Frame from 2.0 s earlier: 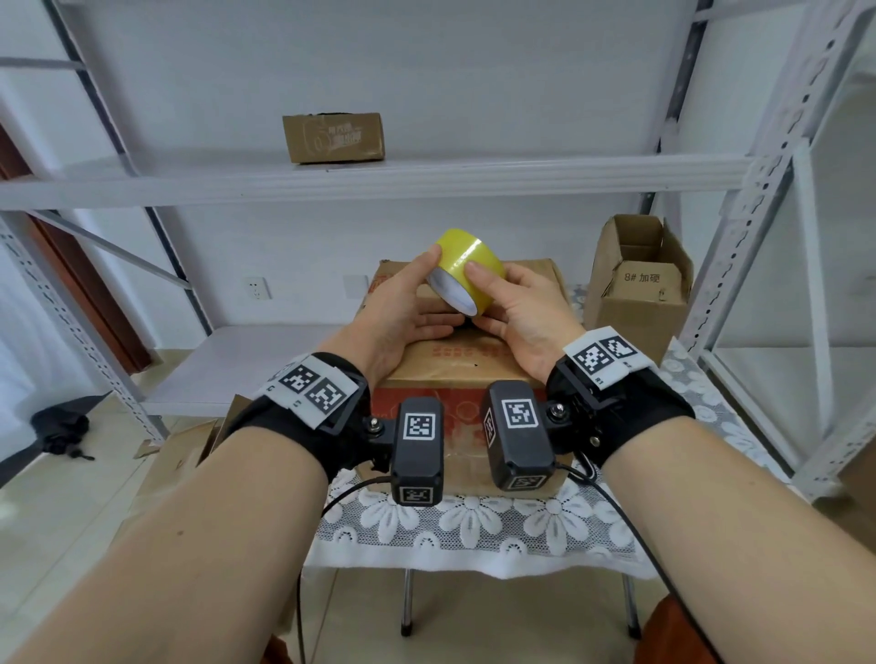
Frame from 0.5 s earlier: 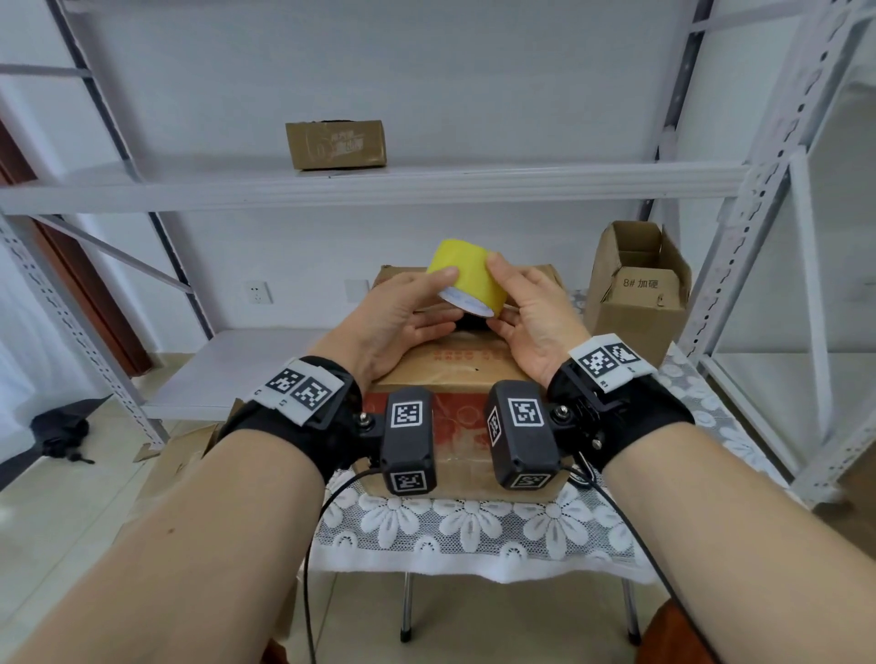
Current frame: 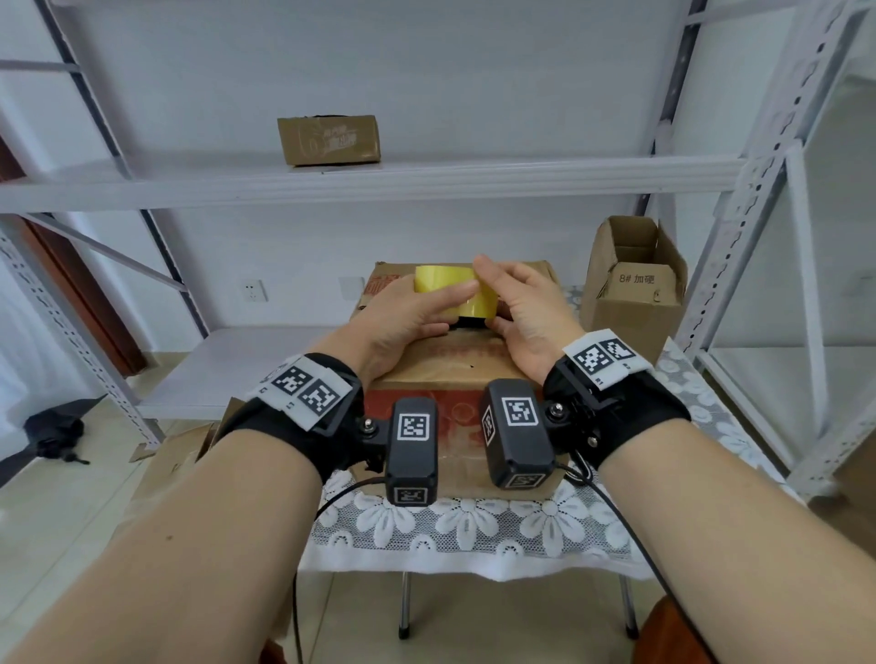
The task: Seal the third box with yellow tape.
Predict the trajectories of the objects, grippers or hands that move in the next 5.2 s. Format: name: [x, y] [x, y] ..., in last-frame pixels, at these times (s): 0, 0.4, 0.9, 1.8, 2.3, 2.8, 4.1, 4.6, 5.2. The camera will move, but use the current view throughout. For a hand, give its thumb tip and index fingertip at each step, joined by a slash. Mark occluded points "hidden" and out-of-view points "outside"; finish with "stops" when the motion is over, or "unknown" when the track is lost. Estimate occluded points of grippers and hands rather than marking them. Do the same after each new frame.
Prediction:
yellow tape roll: [454, 292] [457, 285] [458, 290] [453, 292] [442, 287] [449, 272] [462, 278] [459, 275] [444, 270]
left hand: [483, 284]/[477, 282] [451, 256]/[453, 264] [451, 264]/[435, 261] [447, 253]/[451, 282] [408, 239]/[419, 283] [435, 244]/[453, 268] [481, 329]/[447, 254] [476, 325]/[441, 250] [464, 319]/[424, 252]
right hand: [471, 260]/[480, 275] [473, 257]/[478, 270] [466, 264]/[480, 276] [444, 281]/[474, 286] [444, 291]/[462, 267] [451, 287]/[472, 286] [453, 287]/[450, 276] [449, 299]/[440, 284] [461, 291]/[449, 281]

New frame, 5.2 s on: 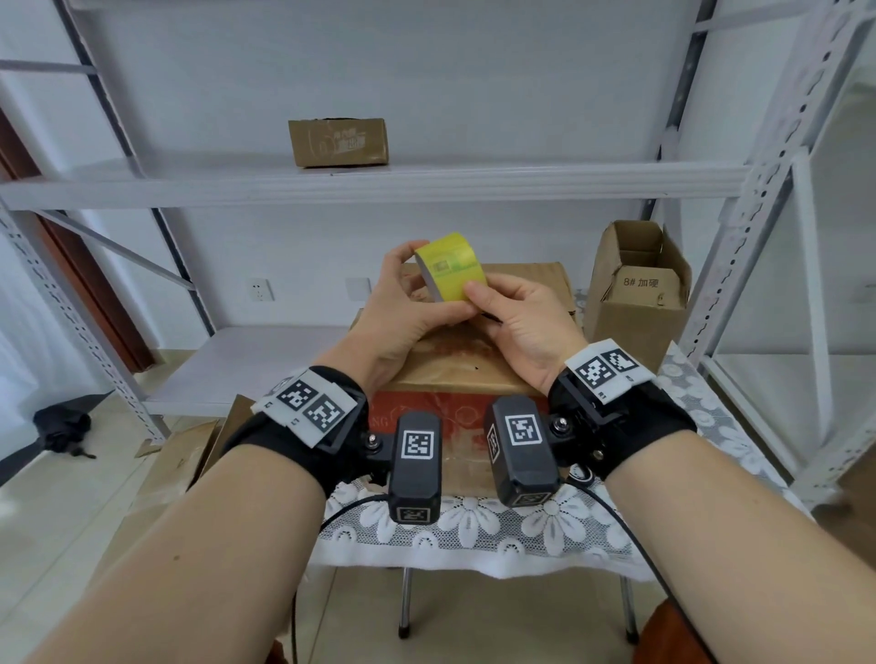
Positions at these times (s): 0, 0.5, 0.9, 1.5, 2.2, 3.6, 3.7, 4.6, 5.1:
left hand: [470, 318]/[431, 252] [484, 317]/[436, 253] [486, 316]/[436, 255] [481, 316]/[432, 256] [487, 312]/[433, 257] [486, 312]/[427, 259] [485, 315]/[427, 260] [480, 326]/[431, 257] [480, 314]/[422, 259]
right hand: [467, 290]/[455, 281] [475, 277]/[465, 283] [479, 270]/[466, 280] [480, 292]/[486, 292] [478, 289]/[477, 285] [467, 297]/[459, 278] [465, 298]/[458, 282] [465, 313]/[457, 289] [453, 283]/[445, 277]

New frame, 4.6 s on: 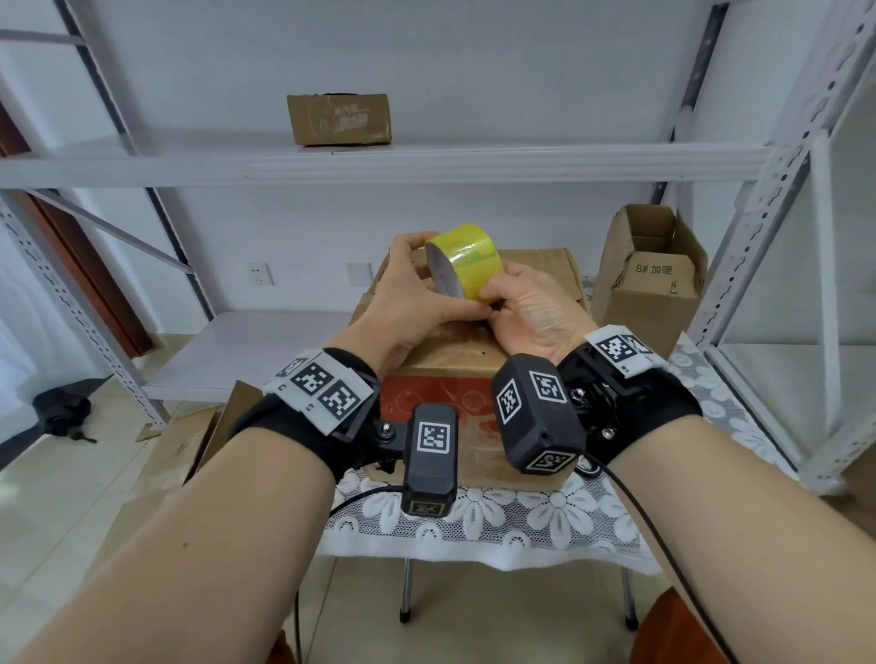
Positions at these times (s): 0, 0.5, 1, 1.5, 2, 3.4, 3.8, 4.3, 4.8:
yellow tape roll: [464, 263] [459, 258] [455, 251] [459, 273] [459, 279] [459, 283] [451, 284] [454, 283] [455, 272]
left hand: [489, 314]/[438, 240] [489, 300]/[428, 242] [485, 294]/[425, 248] [497, 307]/[437, 248] [492, 309]/[448, 270] [478, 284]/[443, 290] [472, 282]/[438, 284] [472, 269]/[443, 265] [444, 248]/[406, 243]
right hand: [474, 299]/[467, 273] [462, 267]/[454, 261] [486, 271]/[483, 246] [489, 269]/[498, 261] [483, 278]/[488, 271] [488, 277]/[485, 285] [489, 273]/[483, 276] [499, 271]/[494, 277] [492, 276]/[489, 280]

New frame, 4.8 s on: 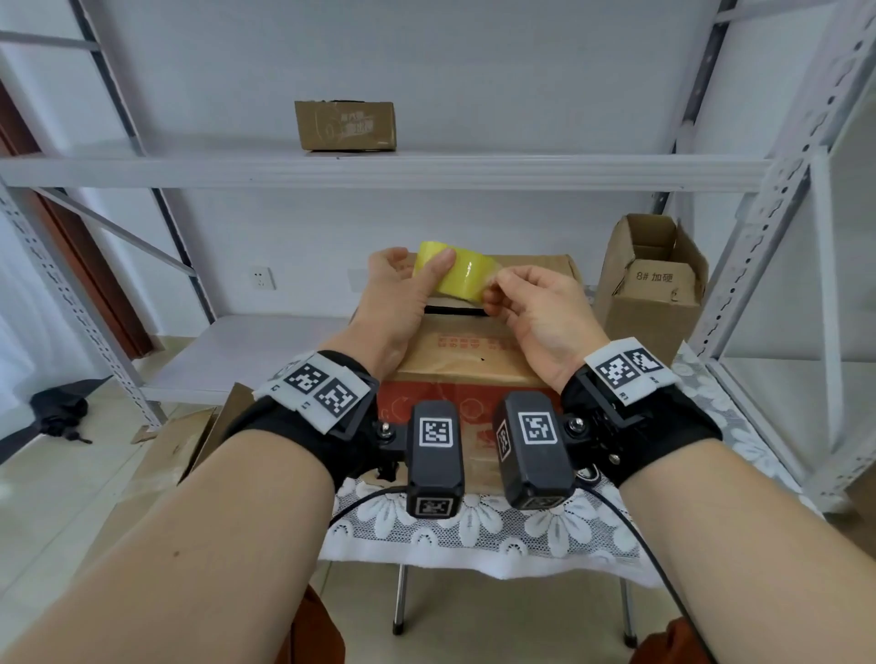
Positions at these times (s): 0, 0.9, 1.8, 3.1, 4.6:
yellow tape roll: [456, 272] [479, 261] [441, 252] [438, 252] [427, 253]
left hand: [446, 249]/[408, 244] [505, 296]/[481, 256] [404, 251]/[414, 259] [382, 257]/[382, 260] [357, 277]/[357, 279]
right hand: [493, 277]/[489, 281] [500, 264]/[509, 264] [447, 272]/[462, 248] [469, 257]/[471, 230] [454, 237]/[451, 244]

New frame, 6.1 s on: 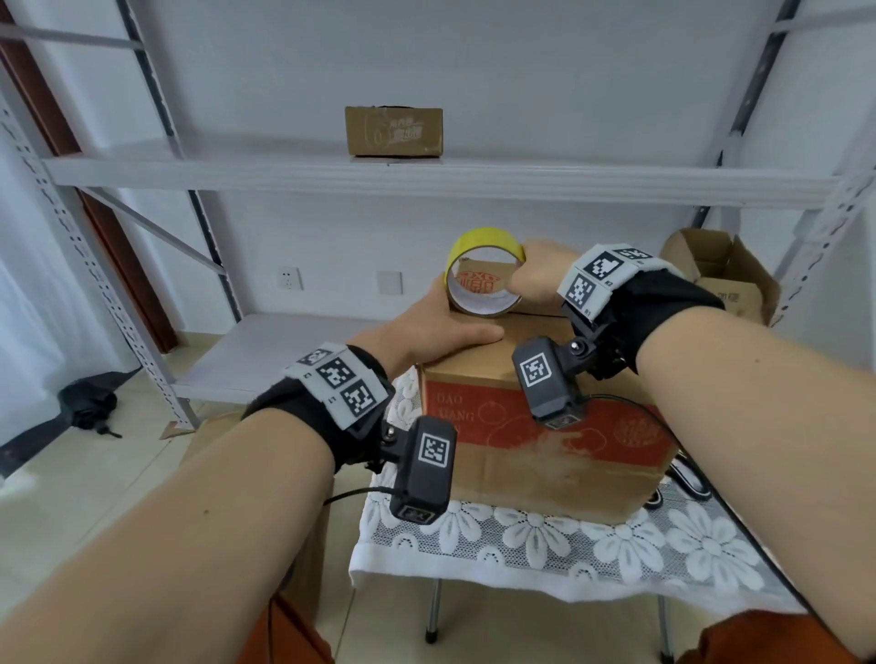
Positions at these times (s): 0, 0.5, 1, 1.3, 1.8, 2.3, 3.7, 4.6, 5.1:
yellow tape roll: [486, 271] [489, 277] [510, 277] [518, 278] [540, 281] [554, 281] [579, 279] stops
left hand: [502, 330]/[492, 285] [499, 324]/[474, 298] [510, 313]/[469, 287] [513, 319]/[463, 289] [509, 319]/[459, 291] [505, 316]/[469, 275] [503, 313]/[470, 282] [509, 314]/[478, 283] [562, 329]/[503, 289]
right hand: [520, 282]/[518, 292] [513, 285]/[515, 282] [535, 269]/[536, 273] [542, 266]/[541, 277] [557, 270]/[564, 273] [584, 274]/[593, 278] [580, 272]/[585, 257] [614, 273]/[603, 273] [606, 275]/[602, 273]

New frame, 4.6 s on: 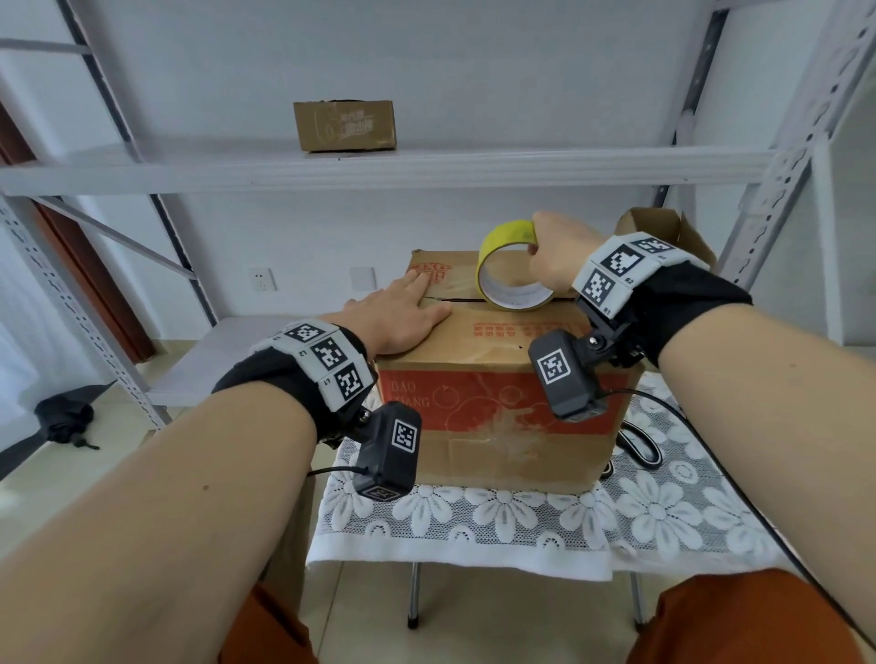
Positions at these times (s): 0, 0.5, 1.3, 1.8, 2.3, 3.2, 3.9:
yellow tape roll: [516, 266] [513, 266] [505, 268] [525, 269] [551, 271] [542, 270] [575, 275]
left hand: [449, 300]/[423, 271] [498, 311]/[447, 276] [525, 322]/[475, 285] [529, 321]/[473, 278] [528, 321]/[470, 284] [565, 325]/[506, 298] [567, 323]/[506, 292]
right hand: [545, 253]/[537, 254] [538, 256]/[534, 254] [534, 286]/[543, 294] [577, 273]/[576, 288] [574, 268]/[575, 269] [574, 288]/[581, 299] [615, 276]/[615, 280]

